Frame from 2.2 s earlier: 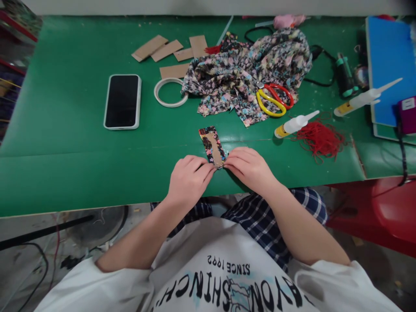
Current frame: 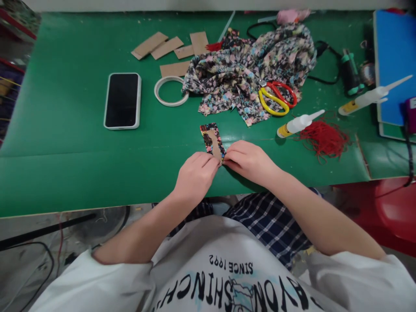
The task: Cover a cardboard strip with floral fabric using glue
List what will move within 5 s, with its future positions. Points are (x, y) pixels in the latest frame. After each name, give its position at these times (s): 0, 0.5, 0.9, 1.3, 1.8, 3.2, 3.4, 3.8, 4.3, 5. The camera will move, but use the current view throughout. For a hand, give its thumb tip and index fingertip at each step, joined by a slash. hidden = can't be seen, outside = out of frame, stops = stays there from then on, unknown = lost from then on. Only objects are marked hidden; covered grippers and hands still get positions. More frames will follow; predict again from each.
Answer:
left hand: (221, 164)/(219, 165) (219, 162)/(218, 164) (219, 161)/(218, 164) (218, 162)/(217, 164) (212, 161)/(214, 162) (215, 162)/(212, 161) (217, 161)/(210, 156) (216, 159)/(211, 151) (216, 161)/(207, 156) (203, 171)/(204, 167)
right hand: (225, 161)/(225, 162) (222, 158)/(223, 161) (222, 158)/(222, 154) (224, 159)/(224, 157) (222, 160)/(226, 157) (222, 160)/(223, 158) (221, 159)/(223, 157) (218, 159)/(220, 153) (219, 158)/(221, 153) (216, 162)/(221, 155)

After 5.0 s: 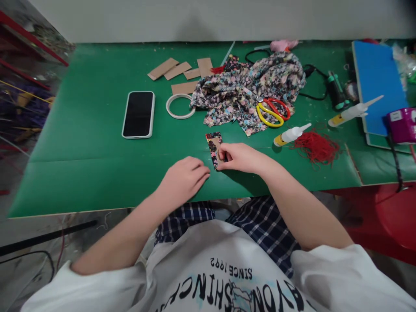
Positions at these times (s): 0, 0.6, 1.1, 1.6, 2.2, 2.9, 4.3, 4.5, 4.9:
left hand: (209, 175)/(209, 172) (215, 182)/(217, 170) (212, 177)/(218, 168) (215, 179)/(219, 168) (213, 175)/(219, 167) (205, 169)/(213, 165) (215, 182)/(220, 174) (213, 181)/(220, 171) (215, 176)/(220, 169)
right hand: (220, 167)/(225, 161) (220, 164)/(225, 162) (221, 161)/(224, 161) (222, 161)/(224, 160) (222, 162)/(223, 160) (219, 163)/(224, 160) (220, 162)/(224, 160) (221, 163)/(224, 159) (226, 159)/(227, 157)

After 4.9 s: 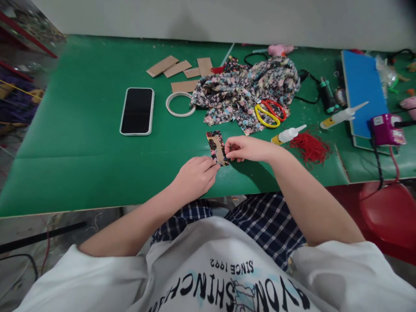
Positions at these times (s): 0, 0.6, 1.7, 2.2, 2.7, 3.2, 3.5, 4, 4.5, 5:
right hand: (226, 157)/(227, 156) (225, 160)/(228, 157) (220, 157)/(227, 154) (220, 150)/(230, 150) (220, 149)/(223, 144) (220, 144)/(223, 140) (222, 133)/(219, 135) (228, 117)/(234, 127) (236, 136)/(231, 131) (245, 134)/(240, 140)

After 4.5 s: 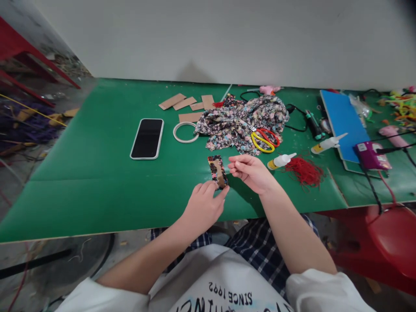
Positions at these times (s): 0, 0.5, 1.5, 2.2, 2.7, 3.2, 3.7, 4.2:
left hand: (222, 199)/(229, 188) (223, 197)/(228, 187) (225, 204)/(228, 191) (210, 172)/(213, 163) (205, 156)/(209, 153) (208, 158)/(212, 155) stops
right hand: (235, 164)/(231, 159) (243, 162)/(239, 166) (244, 172)/(239, 169) (241, 173)/(239, 173) (243, 171)/(240, 170) (246, 172)/(253, 174) (243, 175)/(244, 165) (243, 173)/(240, 168)

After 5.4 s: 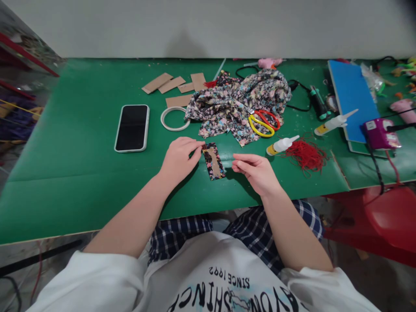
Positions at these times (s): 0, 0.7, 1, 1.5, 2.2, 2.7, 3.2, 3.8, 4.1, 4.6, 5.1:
cardboard strip wrapped in floral fabric: (214, 161) (214, 161) (214, 161) (214, 161) (214, 161) (214, 163) (216, 169) (218, 181) (224, 167) (223, 155) (224, 154)
left hand: (201, 148)/(205, 144) (201, 147)/(205, 144) (201, 148)/(205, 144) (200, 147)/(205, 144) (199, 147)/(203, 143) (204, 150)/(208, 144) (209, 170)/(207, 150) (208, 183)/(207, 164) (214, 171)/(208, 158) (209, 164)/(207, 145) (211, 160)/(211, 148)
right hand: (236, 164)/(234, 157) (238, 162)/(241, 160) (241, 158)/(239, 159) (239, 160)/(239, 160) (243, 168)/(241, 169) (263, 172)/(254, 183) (248, 173)/(247, 172) (253, 167)/(245, 162) (251, 163)/(249, 157) (246, 156)/(240, 153) (239, 158)/(238, 150)

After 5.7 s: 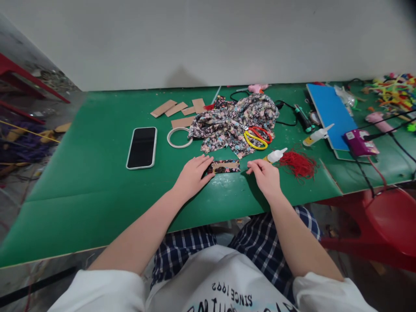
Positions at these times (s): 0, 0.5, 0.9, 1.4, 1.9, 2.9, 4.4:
left hand: (214, 174)/(213, 158) (213, 174)/(215, 157) (214, 174)/(217, 157) (210, 173)/(217, 156) (210, 172)/(213, 154) (205, 166)/(206, 151) (211, 171)/(204, 148)
right hand: (249, 162)/(246, 167) (244, 165)/(236, 160) (239, 161)/(234, 157) (243, 152)/(241, 156) (246, 157)/(244, 151) (248, 160)/(245, 154) (242, 165)/(238, 155)

